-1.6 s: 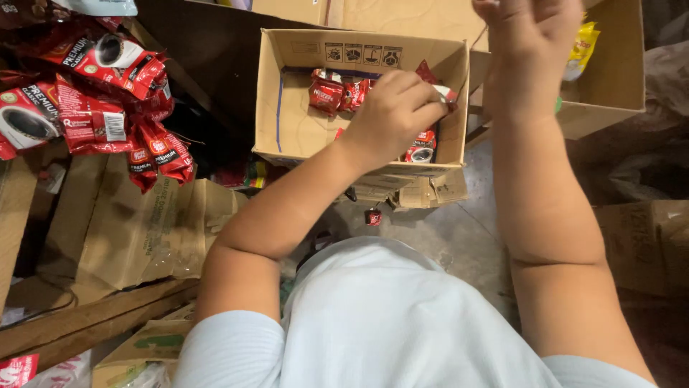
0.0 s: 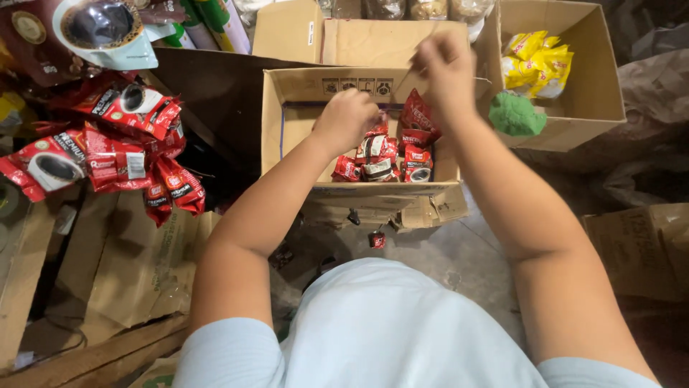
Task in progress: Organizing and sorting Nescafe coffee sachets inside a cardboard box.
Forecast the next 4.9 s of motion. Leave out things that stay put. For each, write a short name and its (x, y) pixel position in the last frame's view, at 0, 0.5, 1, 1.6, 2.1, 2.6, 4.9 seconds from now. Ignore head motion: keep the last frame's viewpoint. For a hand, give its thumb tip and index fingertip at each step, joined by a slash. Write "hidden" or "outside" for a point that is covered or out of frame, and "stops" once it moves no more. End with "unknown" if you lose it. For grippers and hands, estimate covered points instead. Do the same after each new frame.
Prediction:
thin metal wire: hidden hidden (424, 52) (464, 85) (442, 50) (434, 73) hidden
red Nescafe sachet: (376, 140) (379, 131) (385, 125) (384, 135) (416, 121) (423, 114) hidden
left hand: (376, 122)/(373, 117) (346, 112)/(351, 109) (372, 125)/(369, 118) (376, 146)/(374, 140) (393, 125)/(392, 125) (414, 167)/(398, 116) (360, 86)/(367, 82)

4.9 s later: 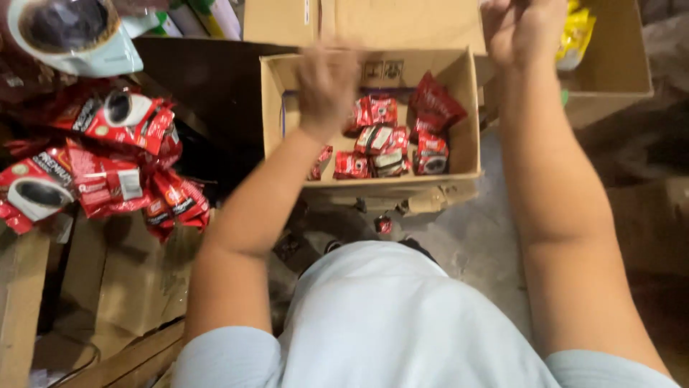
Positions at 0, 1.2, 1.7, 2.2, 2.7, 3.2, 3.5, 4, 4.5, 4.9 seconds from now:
thin metal wire: hidden hidden hidden (387, 89) (395, 96) (394, 99) (390, 106) (390, 113) (389, 106) (392, 100)
red Nescafe sachet: (321, 162) (351, 124) (368, 104) (371, 132) (365, 130) (362, 130) (363, 129) (361, 144) (367, 148) (378, 139)
left hand: (366, 65)/(373, 60) (351, 120)/(351, 109) (357, 85)/(352, 72) (371, 102)/(379, 98) (372, 99)/(383, 102) (370, 103)/(380, 102) (368, 110)/(372, 105) (374, 120)/(376, 108) (376, 120)/(383, 110) (385, 110)/(393, 88)

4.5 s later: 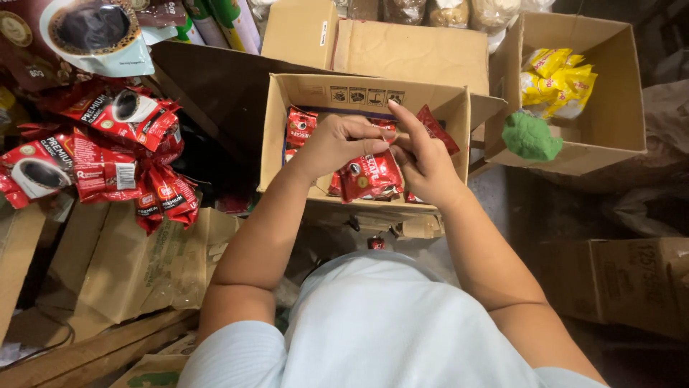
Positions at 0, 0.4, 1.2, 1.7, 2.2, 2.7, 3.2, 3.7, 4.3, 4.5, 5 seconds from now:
thin metal wire: (396, 136) (400, 130) (408, 130) hidden hidden hidden hidden hidden (483, 111) (478, 112) (490, 109)
red Nescafe sachet: (370, 172) (382, 166) (384, 147) (399, 162) (427, 162) (430, 169) (423, 183) (431, 173) hidden hidden hidden
left hand: (383, 147)/(390, 138) (392, 139)/(402, 118) (391, 113)/(394, 109) (416, 144)/(414, 131) (433, 186)/(430, 179) (428, 180)/(415, 178) (431, 173)/(429, 176) (444, 156)/(446, 158) (432, 176)/(429, 168) (423, 176)/(422, 173) (420, 177)/(417, 171)
right hand: (394, 151)/(395, 102) (405, 145)/(407, 96) (413, 138)/(413, 135) (418, 132)/(418, 120) (428, 126)/(430, 126) (431, 132)/(427, 132) (459, 111)/(446, 116) (501, 94)/(486, 101) (492, 113)/(480, 112) (482, 115)/(470, 113) (495, 109)/(484, 108)

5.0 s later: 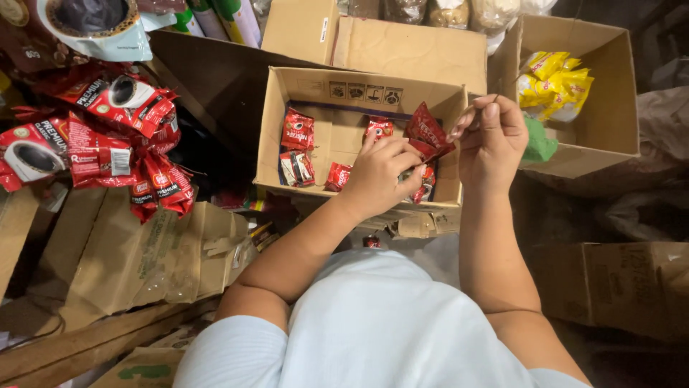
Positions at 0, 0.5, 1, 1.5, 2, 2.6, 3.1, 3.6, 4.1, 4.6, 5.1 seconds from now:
thin metal wire: (490, 105) (535, 98) (532, 101) (518, 105) (535, 109) (551, 103) (503, 114) (460, 124) (489, 119) (488, 121) (497, 124)
red Nescafe sachet: (298, 129) (298, 129) (298, 129) (298, 129) (298, 129) (298, 129) (298, 129) (368, 126) (370, 121) (370, 121) (378, 131)
red Nescafe sachet: (296, 168) (296, 168) (296, 168) (296, 168) (296, 168) (338, 148) (364, 158) (365, 154) (367, 151) (366, 144) hidden
left hand: (419, 172)/(415, 166) (382, 179)/(383, 170) (410, 185)/(405, 180) (381, 172)/(380, 167) (359, 166)/(362, 159) (342, 151)/(349, 143) (363, 152)/(370, 145) (374, 150)/(379, 142) (356, 145)/(358, 138) (355, 136)/(358, 135) (363, 138)/(361, 132)
right hand: (495, 105)/(485, 104) (546, 98)/(534, 99) (550, 96)/(538, 94) (530, 102)/(520, 99) (561, 96)/(548, 96) (588, 85)/(576, 84) (530, 101)/(540, 92) (424, 119)/(417, 116) (434, 124)/(428, 121) (429, 125)/(423, 123) (443, 121)/(438, 118)

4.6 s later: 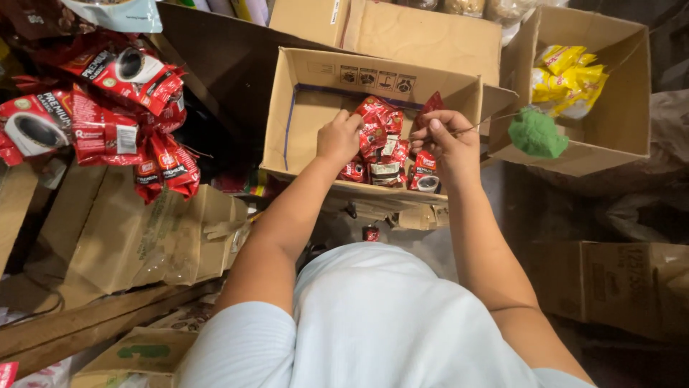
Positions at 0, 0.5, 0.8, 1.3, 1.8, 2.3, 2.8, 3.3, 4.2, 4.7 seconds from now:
thin metal wire: (495, 119) (504, 122) (505, 120) (502, 127) (505, 133) (503, 132) (495, 131) (500, 135) (488, 130) (518, 119)
red Nescafe sachet: (375, 112) (381, 123) (378, 121) (365, 113) (367, 118) (370, 116) (369, 128) (367, 131) (378, 147) (378, 147)
red Nescafe sachet: (369, 138) hidden hidden hidden (335, 154) stops
left hand: (358, 128)/(361, 127) (366, 130)/(364, 124) (369, 131)/(360, 129) (376, 129)/(369, 122) (364, 128)/(367, 119) (365, 128)/(365, 120) (373, 147)/(359, 126) (379, 138)/(370, 108) (368, 128)/(373, 115) (379, 106)/(393, 99)
right hand: (434, 120)/(428, 118) (449, 116)/(443, 113) (448, 115)/(442, 112) (446, 117)/(440, 114) (458, 120)/(453, 116) (447, 121)/(442, 118) (441, 123)/(434, 120) (462, 120)/(452, 117) (521, 113)/(510, 109) (603, 114)/(573, 110)

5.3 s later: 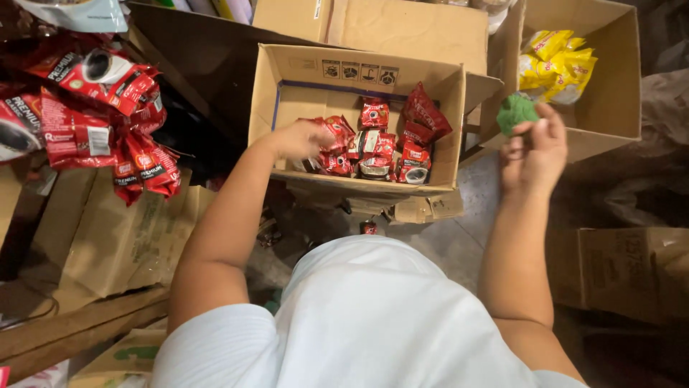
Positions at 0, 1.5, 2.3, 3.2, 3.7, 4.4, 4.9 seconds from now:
thin metal wire: (517, 119) (480, 70) (457, 76) (400, 105) stops
red Nescafe sachet: (336, 133) (305, 110) stops
red Nescafe sachet: (374, 113) (399, 94) (393, 112) (375, 129) (372, 133) (377, 128) (378, 138)
left hand: (316, 151)/(335, 140) (372, 117)/(378, 104) (391, 102)/(393, 83) (377, 105)/(379, 98) (376, 105)/(378, 103) (380, 102)/(383, 94) (391, 113)/(392, 98)
right hand: (548, 121)/(545, 108) (457, 90)/(466, 68) (440, 100)/(460, 69) (406, 121)/(400, 105) stops

